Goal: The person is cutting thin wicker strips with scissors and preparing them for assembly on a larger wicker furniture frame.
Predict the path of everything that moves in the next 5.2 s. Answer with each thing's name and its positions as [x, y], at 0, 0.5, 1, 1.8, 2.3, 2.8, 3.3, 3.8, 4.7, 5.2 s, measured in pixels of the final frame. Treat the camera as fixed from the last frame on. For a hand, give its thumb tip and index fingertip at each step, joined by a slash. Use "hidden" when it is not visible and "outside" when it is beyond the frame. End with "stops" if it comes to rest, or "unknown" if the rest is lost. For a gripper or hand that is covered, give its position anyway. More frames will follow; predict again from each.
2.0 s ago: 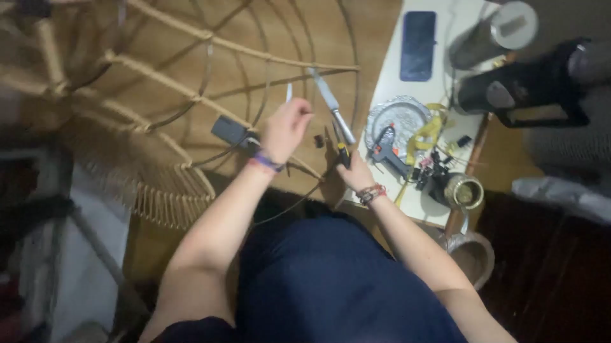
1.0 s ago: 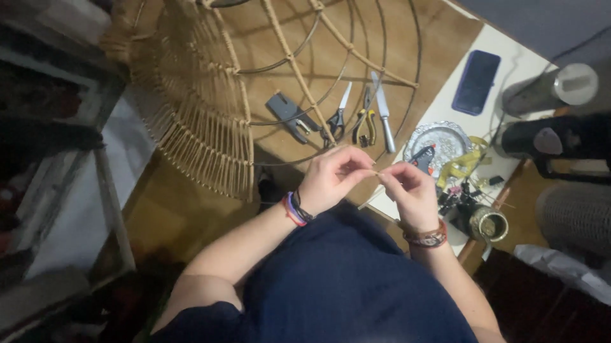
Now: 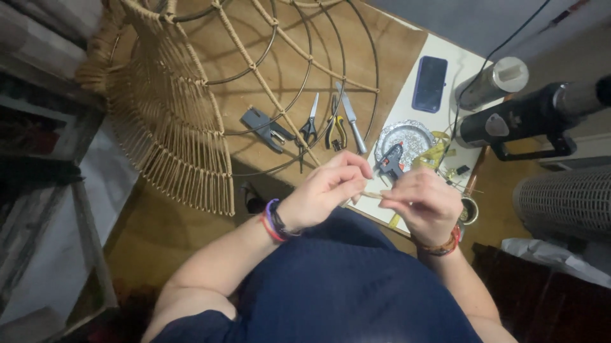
small tan wicker strip: [371, 195] [394, 198] [397, 209] [382, 195] [385, 184] [390, 188] [393, 191] [391, 190] [390, 186] [391, 183]
left hand: [364, 181]/[354, 199] [395, 202]/[392, 193] [394, 214]/[391, 216] [381, 197]/[381, 207] [382, 189]/[376, 192] [388, 200]/[378, 195] [374, 189]/[377, 206] [382, 192]/[381, 205] [385, 192]/[387, 207] [385, 185]/[386, 205]
right hand: [377, 201]/[384, 195] [394, 195]/[400, 194] [402, 205]/[400, 202] [387, 193]/[385, 190] [390, 189]/[388, 186] [393, 186]/[391, 189] [405, 183]/[402, 186] [396, 188]/[397, 191] [389, 188]/[393, 192] [394, 185]/[392, 186]

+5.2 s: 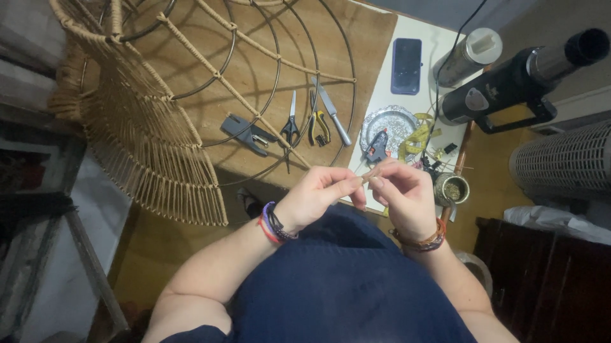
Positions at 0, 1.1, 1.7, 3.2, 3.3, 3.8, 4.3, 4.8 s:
small tan wicker strip: [368, 176] [361, 172] [359, 181] [366, 183] [366, 184] [365, 192] [368, 186] [366, 185]
left hand: [361, 179]/[365, 199] [357, 172]/[354, 178] [355, 181]/[350, 185] [358, 188]/[355, 180] [359, 188]/[354, 185] [357, 186]/[354, 214] [341, 178]/[356, 187] [361, 188]/[359, 182]
right hand: [373, 177]/[371, 179] [366, 173]/[363, 168] [364, 178]/[360, 178] [375, 182]/[374, 183] [375, 183]/[375, 181] [374, 189]/[374, 187] [382, 187]/[380, 184] [373, 184]/[376, 181]

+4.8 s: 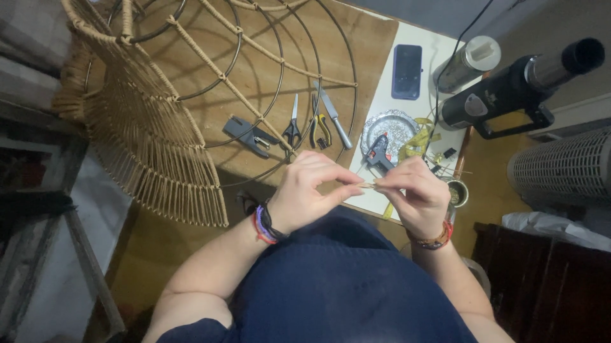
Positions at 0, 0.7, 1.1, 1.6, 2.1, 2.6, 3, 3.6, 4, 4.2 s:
small tan wicker strip: [368, 186] [368, 197] [366, 189] [365, 175] [365, 181] [357, 167] [362, 170] [362, 175] stops
left hand: [364, 189]/[362, 183] [360, 193]/[364, 198] [362, 191]/[364, 193] [361, 180]/[362, 175] [358, 178]/[357, 184] [354, 166]/[349, 174] [355, 170]/[353, 177] [360, 173]/[357, 180] [358, 176]/[355, 181] [353, 172]/[353, 176]
right hand: [375, 186]/[378, 183] [377, 191]/[378, 194] [373, 184]/[371, 182] [365, 179]/[365, 183] [366, 180]/[367, 187] [375, 171]/[374, 169] [365, 172]/[363, 168] [367, 173]/[363, 168] [369, 176]/[366, 173] [369, 172]/[365, 173]

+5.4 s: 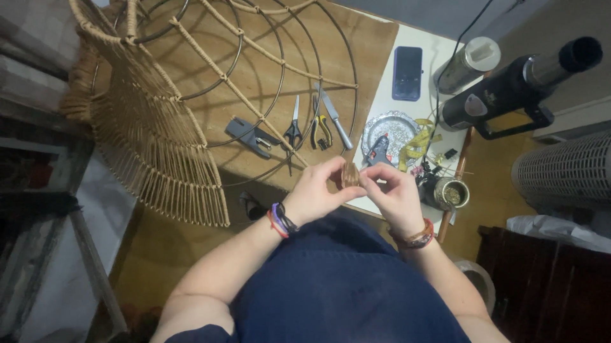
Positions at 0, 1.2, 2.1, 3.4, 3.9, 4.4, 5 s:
small tan wicker strip: [350, 176] [347, 181] [344, 192] [342, 183] [344, 188] [343, 177] [344, 186]
left hand: [361, 191]/[347, 183] [356, 198]/[348, 194] [354, 206]/[348, 206] [350, 189]/[343, 192] [333, 168]/[337, 205] [348, 187]/[336, 205] [350, 178]/[334, 206]
right hand: [359, 174]/[358, 176] [350, 181]/[361, 198] [347, 182]/[360, 189] [344, 167]/[355, 177] [349, 163]/[352, 171] stops

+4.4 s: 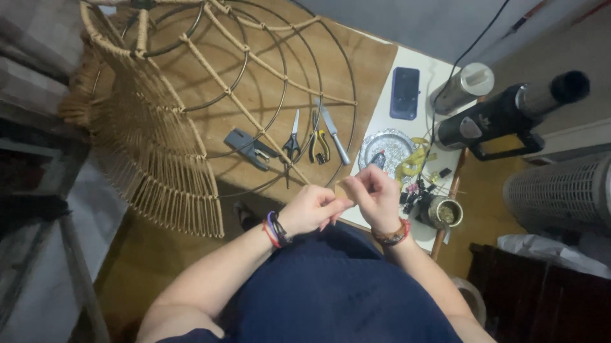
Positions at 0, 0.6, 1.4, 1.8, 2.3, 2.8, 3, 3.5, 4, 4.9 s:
small tan wicker strip: [343, 193] [344, 203] [345, 204] [344, 200] [330, 205] [333, 200] [333, 199] [334, 207] [336, 210] [313, 200]
left hand: [348, 204]/[336, 222] [351, 195]/[334, 223] [350, 196]/[337, 214] [345, 199]/[337, 213] [332, 197]/[328, 211] [347, 209]/[339, 220] [349, 210]/[329, 219] [339, 228]/[340, 207] [343, 203]/[337, 222] [316, 215]/[307, 209]
right hand: [347, 175]/[353, 185] [345, 179]/[349, 187] [348, 182]/[350, 190] [348, 184]/[347, 174] [330, 183]/[342, 192] [337, 183]/[341, 188] [336, 183]/[339, 188] [335, 190]/[339, 195] [338, 187]/[340, 195] [314, 177]/[319, 186]

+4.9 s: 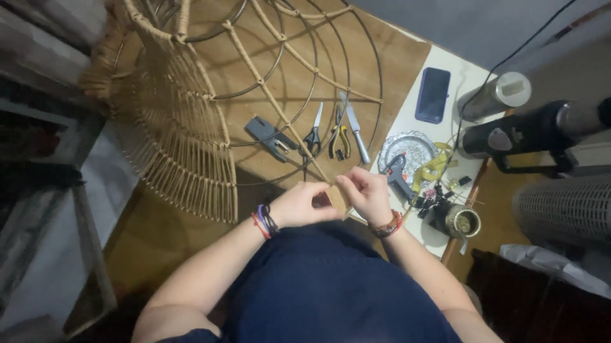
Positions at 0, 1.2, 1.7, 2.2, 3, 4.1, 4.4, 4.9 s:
black-handled scissors: [315, 129] [320, 116] [328, 119] [343, 188] [391, 268] [381, 296] [383, 288] [389, 284]
small tan wicker strip: [337, 199] [228, 145] [229, 144] [305, 179] [385, 257] [370, 288] stops
left hand: [340, 216]/[330, 207] [220, 137]/[224, 146] [225, 148]/[228, 126] [301, 182]/[306, 162] [386, 264]/[385, 242] [377, 291]/[372, 268] stops
right hand: [339, 176]/[343, 185] [319, 130]/[323, 136] [326, 129]/[340, 129] [324, 212]/[341, 190] [369, 290]/[374, 263] [360, 311]/[365, 288] [363, 307]/[369, 283] [366, 298]/[372, 277]

